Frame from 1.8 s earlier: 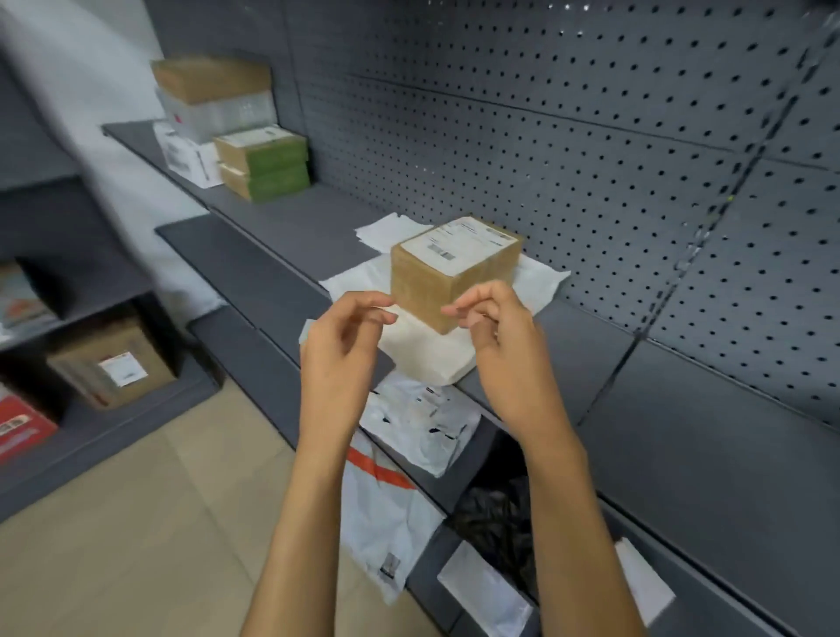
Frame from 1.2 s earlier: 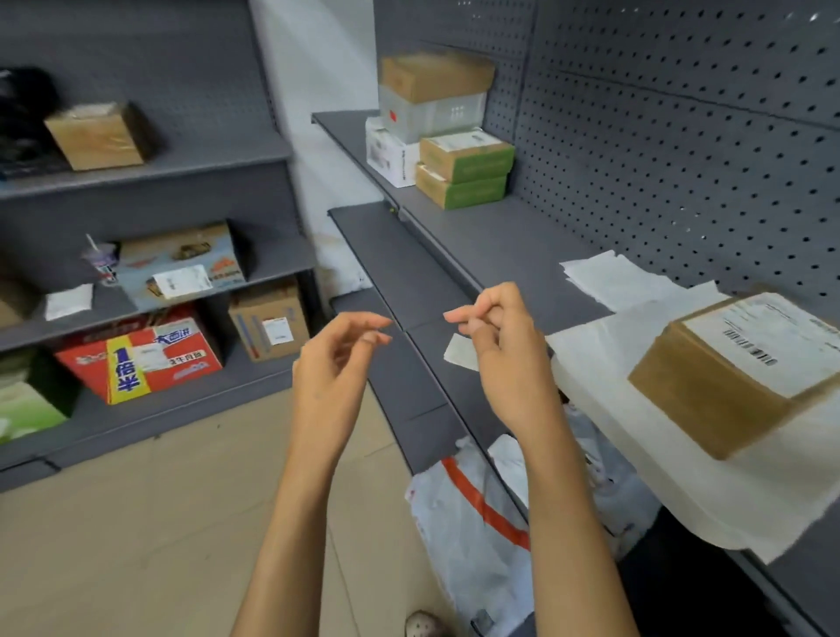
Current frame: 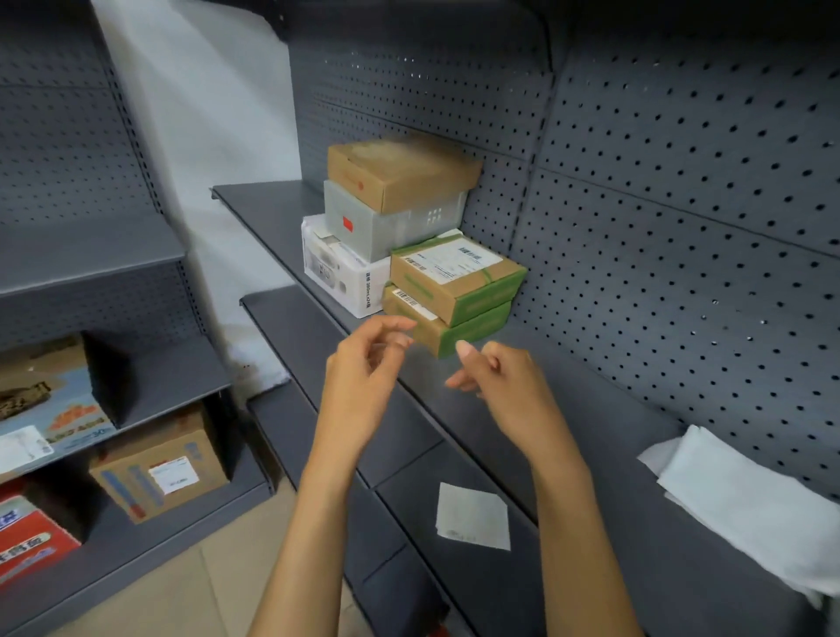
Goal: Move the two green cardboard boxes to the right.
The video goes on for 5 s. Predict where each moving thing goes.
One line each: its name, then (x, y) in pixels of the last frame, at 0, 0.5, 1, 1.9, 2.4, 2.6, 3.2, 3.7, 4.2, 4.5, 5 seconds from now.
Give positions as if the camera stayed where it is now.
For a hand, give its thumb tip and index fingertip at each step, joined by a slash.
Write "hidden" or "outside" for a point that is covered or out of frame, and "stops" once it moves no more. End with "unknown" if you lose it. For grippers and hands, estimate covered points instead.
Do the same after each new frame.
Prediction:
pair of green and brown cardboard boxes: (453, 292) (453, 292) (447, 293) (482, 302) (501, 308) (532, 307) outside hidden hidden hidden hidden
left hand: (402, 337)/(419, 327) (389, 309)/(388, 272) (404, 316)/(404, 275) (423, 301)/(428, 271) (430, 297)/(442, 283) (443, 291)/(461, 279) (701, 454)/(762, 427) unknown
right hand: (458, 344)/(477, 385) (437, 303)/(443, 317) (449, 320)/(446, 338) (463, 342)/(494, 321) (487, 339)/(520, 324) (511, 348)/(549, 330) outside unknown

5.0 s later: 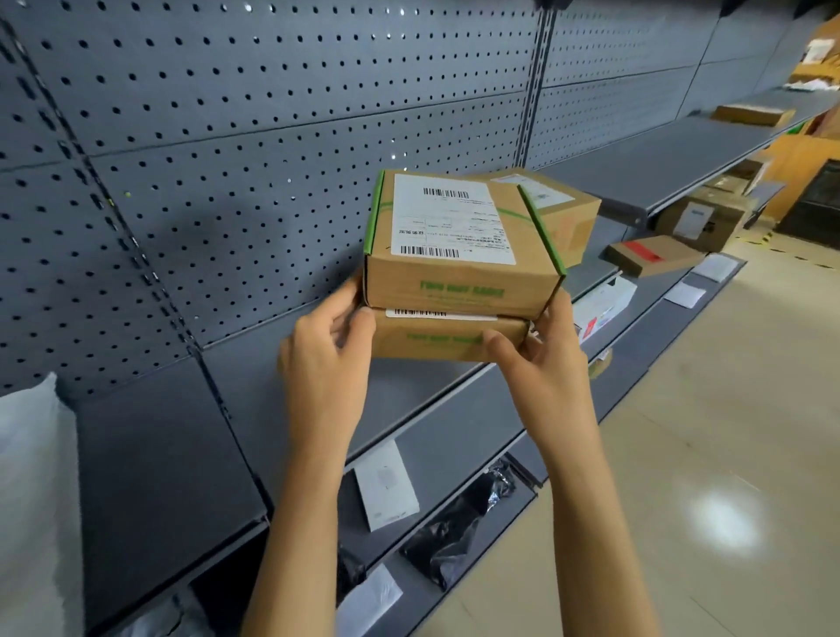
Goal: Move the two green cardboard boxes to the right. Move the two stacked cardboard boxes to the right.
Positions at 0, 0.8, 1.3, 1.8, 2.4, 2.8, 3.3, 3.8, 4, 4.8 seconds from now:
pair of green and brown cardboard boxes: (458, 264) (381, 286) (385, 288) (397, 286) stops
left hand: (364, 311)/(372, 271) (364, 321)/(343, 306) (361, 340)/(350, 321) (359, 345)/(356, 321) (309, 376)/(304, 361) outside unknown
right hand: (491, 336)/(520, 276) (436, 311)/(439, 270) (445, 313)/(445, 280) (468, 285)/(463, 236) (393, 308)/(365, 300) (64, 563)/outside unknown

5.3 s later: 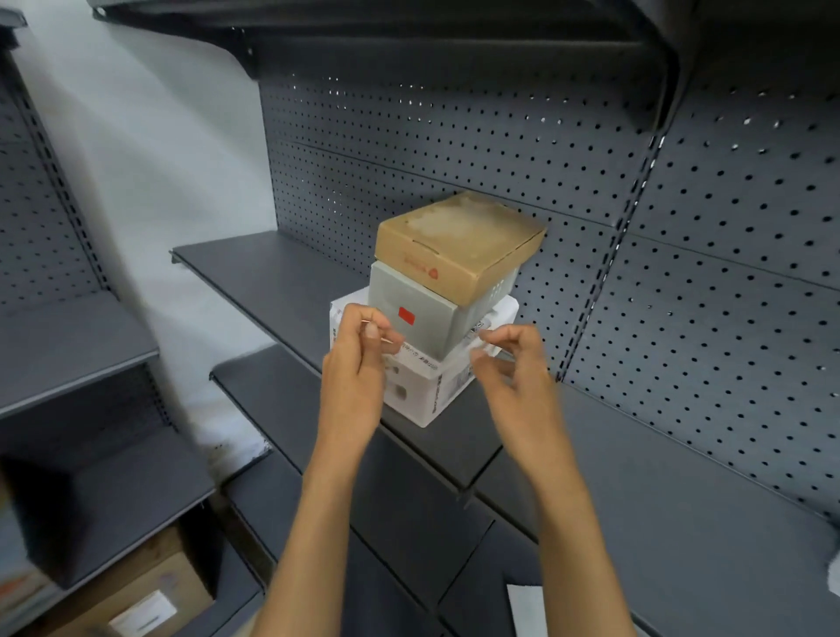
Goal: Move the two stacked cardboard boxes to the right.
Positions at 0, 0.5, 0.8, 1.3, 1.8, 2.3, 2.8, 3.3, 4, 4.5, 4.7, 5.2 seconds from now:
stacked brown and grey cardboard boxes: (450, 269) (448, 271) (448, 273) (570, 314) outside hidden hidden hidden hidden hidden hidden hidden
left hand: (371, 318)/(391, 331) (390, 256)/(375, 238) (395, 256)/(390, 243) (522, 305)/(509, 270) outside unknown
right hand: (476, 349)/(482, 341) (447, 322)/(497, 282) (447, 319)/(495, 272) (602, 384)/(631, 333) outside unknown

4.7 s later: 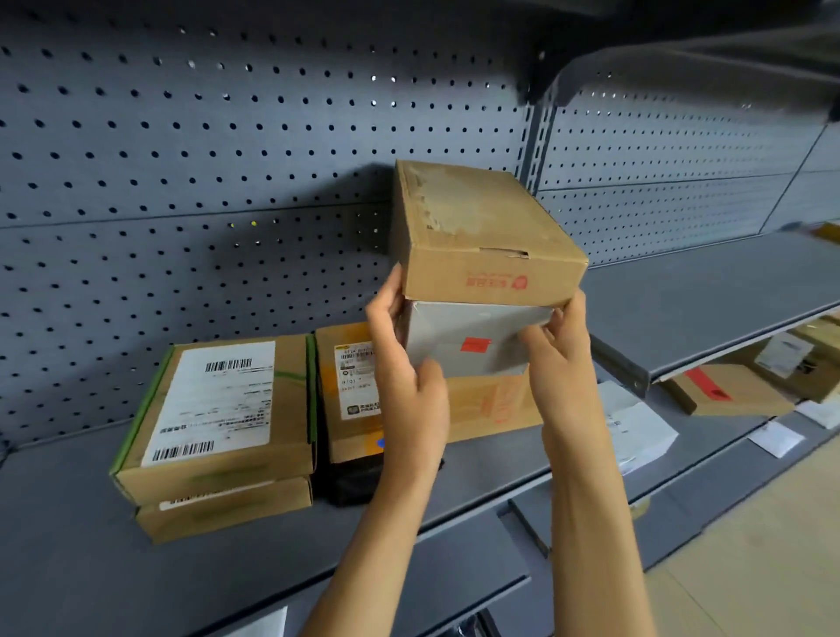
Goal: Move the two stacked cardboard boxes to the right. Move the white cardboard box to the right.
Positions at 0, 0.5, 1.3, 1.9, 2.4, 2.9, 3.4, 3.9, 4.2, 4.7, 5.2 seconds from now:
stacked brown and grey cardboard boxes: (482, 269) (517, 277) (306, 347) stops
left hand: (423, 375)/(397, 277) (467, 377)/(444, 288) (406, 411)/(432, 344) outside unknown
right hand: (526, 332)/(525, 285) (559, 327)/(553, 297) (584, 359)/(586, 311) outside unknown

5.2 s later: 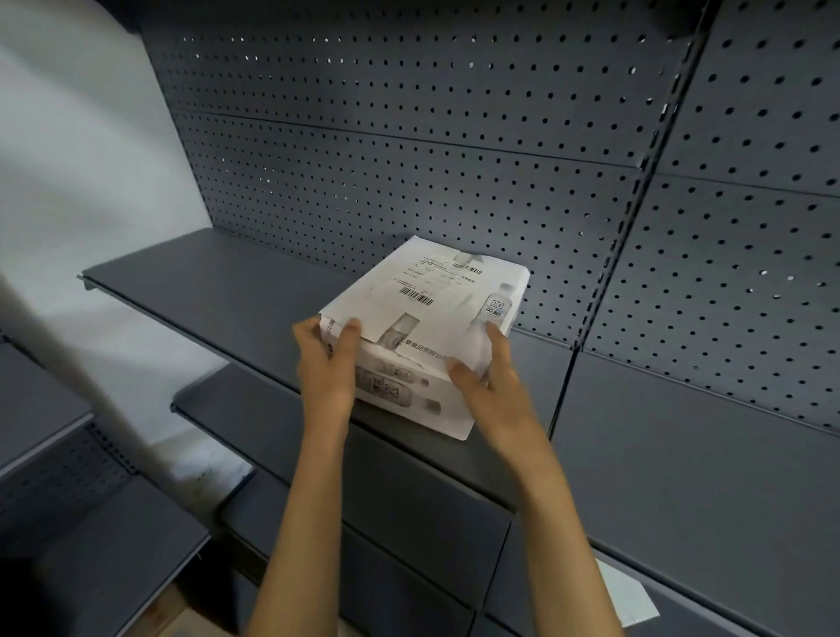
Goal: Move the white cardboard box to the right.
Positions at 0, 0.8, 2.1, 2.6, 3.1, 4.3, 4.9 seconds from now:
white printed cardboard box: (423, 331) (605, 360) hidden hidden hidden hidden hidden
left hand: (351, 321)/(334, 321) (565, 327)/(523, 303) unknown
right hand: (450, 356)/(485, 315) (750, 395)/(750, 348) unknown

